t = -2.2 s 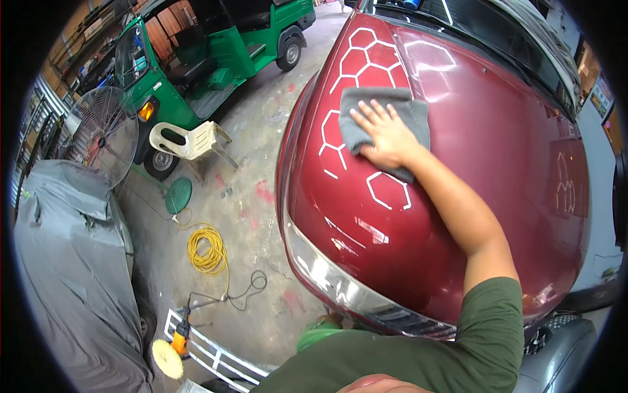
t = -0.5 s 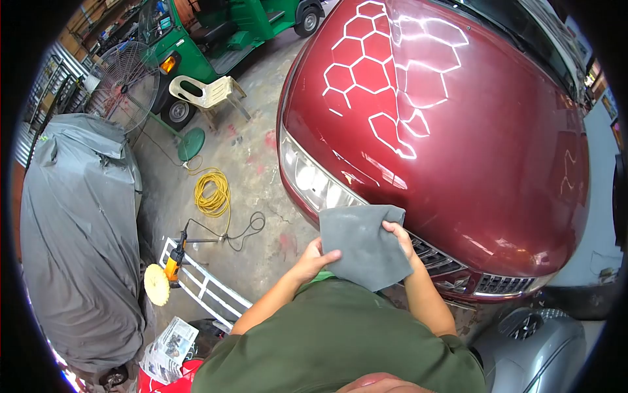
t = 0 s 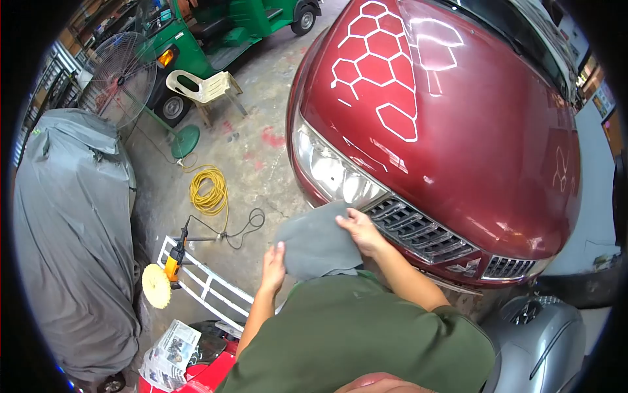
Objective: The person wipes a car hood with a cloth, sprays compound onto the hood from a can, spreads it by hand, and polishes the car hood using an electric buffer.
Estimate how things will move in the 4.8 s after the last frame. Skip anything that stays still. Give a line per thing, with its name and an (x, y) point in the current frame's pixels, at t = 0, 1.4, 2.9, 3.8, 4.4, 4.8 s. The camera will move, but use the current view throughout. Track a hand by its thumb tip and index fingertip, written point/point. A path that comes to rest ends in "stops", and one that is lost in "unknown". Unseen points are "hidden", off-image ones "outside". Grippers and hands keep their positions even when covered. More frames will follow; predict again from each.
gray microfiber cloth: (318, 242) (266, 257) (358, 42) outside (240, 190) (202, 284)
left hand: (282, 242)/(289, 239) (264, 274)/(266, 260) (266, 192)/(261, 189) (252, 212)/(249, 221) (223, 204)/(226, 196) (194, 285)/(197, 283)
right hand: (339, 216)/(336, 211) (352, 293)/(348, 291) (358, 56)/(347, 35) (352, 0)/outside (246, 172)/(250, 172) (215, 242)/(216, 240)

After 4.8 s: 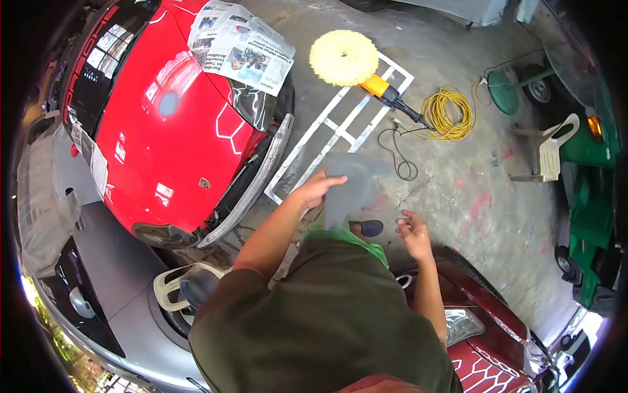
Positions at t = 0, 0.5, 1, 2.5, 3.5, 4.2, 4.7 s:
gray microfiber cloth: (348, 189) (311, 163) (306, 160) hidden hidden hidden hidden
left hand: (347, 179)/(350, 171) (297, 152)/(293, 142) (330, 132)/(322, 124) outside outside outside outside
right hand: (399, 222)/(402, 213) (397, 236)/(402, 228) (404, 258)/(408, 257) outside outside (314, 369)/(302, 365) (329, 321)/(322, 313)

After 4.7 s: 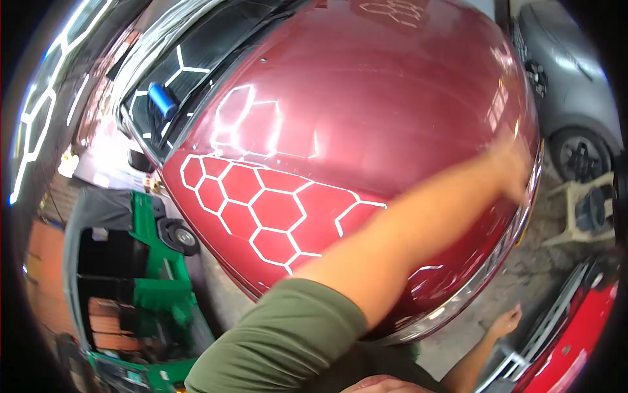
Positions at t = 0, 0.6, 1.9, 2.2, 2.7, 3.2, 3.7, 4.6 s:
blue compound bottle: (163, 101) (163, 101) (319, 116) (327, 62) (321, 109) (260, 130) (265, 140) (319, 120)
left hand: (531, 195)/(530, 153) (302, 179)/(307, 152) (263, 265)/(247, 241) (237, 310)/(222, 304) (327, 386)/(324, 382) (315, 360)/(309, 354) (319, 368)/(314, 364) (322, 366)/(320, 363)
right hand: (517, 308)/(519, 307) (542, 205)/(548, 197) (184, 215)/(200, 154) (256, 127)/(216, 102) (338, 75)/(300, 71) (284, 95)/(267, 84) (273, 118)/(260, 116) (283, 138)/(261, 131)

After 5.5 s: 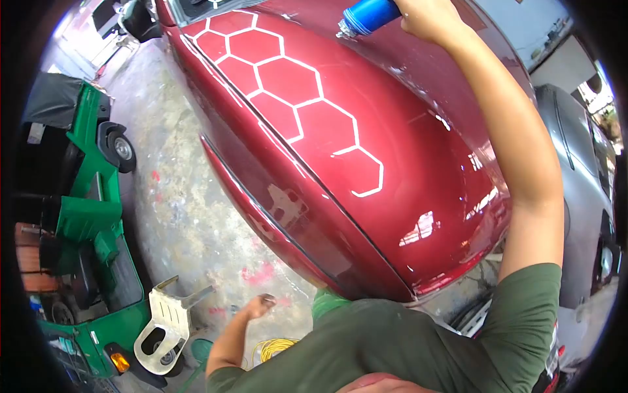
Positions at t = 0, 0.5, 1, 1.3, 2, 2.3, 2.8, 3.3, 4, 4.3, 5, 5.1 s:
blue compound bottle: (378, 12) (521, 123) (557, 194) (566, 187) (554, 221) (553, 224) (549, 182) (561, 201) (458, 330) (435, 381) (400, 392) (400, 392)
left hand: (274, 305)/(273, 299) (290, 297)/(284, 294) (332, 337)/(326, 338) (339, 323)/(332, 322) (321, 319)/(317, 322) (329, 313)/(323, 313) (325, 316)/(320, 316) (325, 319)/(322, 319) (358, 287)/(351, 285) (396, 297)/(389, 292) (443, 333)/(437, 329) (440, 332)/(433, 331)
right hand: (404, 9)/outside (541, 139)/(533, 115) (562, 202)/(560, 190) (569, 192)/(569, 183) (555, 226)/(554, 212) (555, 229)/(553, 215) (551, 192)/(549, 176) (562, 207)/(560, 193) (458, 333)/(473, 327) (442, 378)/(438, 384) outside outside

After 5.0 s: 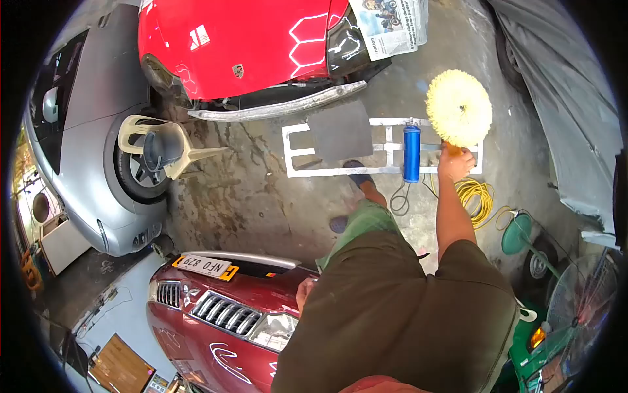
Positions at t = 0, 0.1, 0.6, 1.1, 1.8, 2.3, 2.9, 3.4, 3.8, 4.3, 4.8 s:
orange electric buffer with wool pad: (454, 149) (453, 148) (449, 160) (419, 254) (303, 381) outside (188, 382) outside (267, 375) (312, 384) (341, 384)
left hand: (307, 282)/(311, 279) (308, 281)/(315, 277) (284, 224)/(282, 224) (358, 244)/(378, 230) (291, 376)/(322, 378) outside (148, 386)/outside outside outside outside outside
right hand: (442, 143)/(464, 147) (441, 147)/(460, 151) (431, 163)/(445, 159) (383, 271)/(399, 252) (260, 296)/(257, 279) (214, 282)/(211, 280) (175, 304)/(175, 307) (196, 331)/(199, 332) (203, 357)/(208, 357) (214, 377)/(221, 376) (199, 374)/(204, 370)

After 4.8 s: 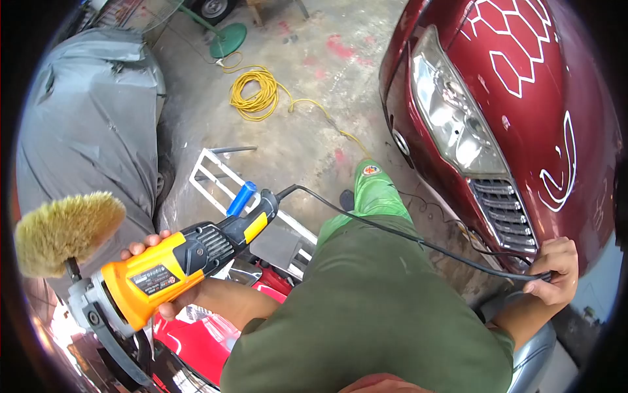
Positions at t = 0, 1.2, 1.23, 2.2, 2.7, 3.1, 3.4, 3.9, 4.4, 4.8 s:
orange electric buffer with wool pad: (159, 272) (193, 201) (195, 203) (516, 250) hidden hidden hidden hidden hidden hidden
left hand: (164, 318)/(125, 256) (175, 262)/(152, 159) (179, 263)/(155, 157) (533, 262)/(531, 235) unknown
right hand: (526, 297)/(532, 275) (510, 289)/(509, 278) (500, 288)/(500, 274) (472, 302)/(492, 272) (599, 208)/(608, 195) (602, 106)/(600, 111) unknown

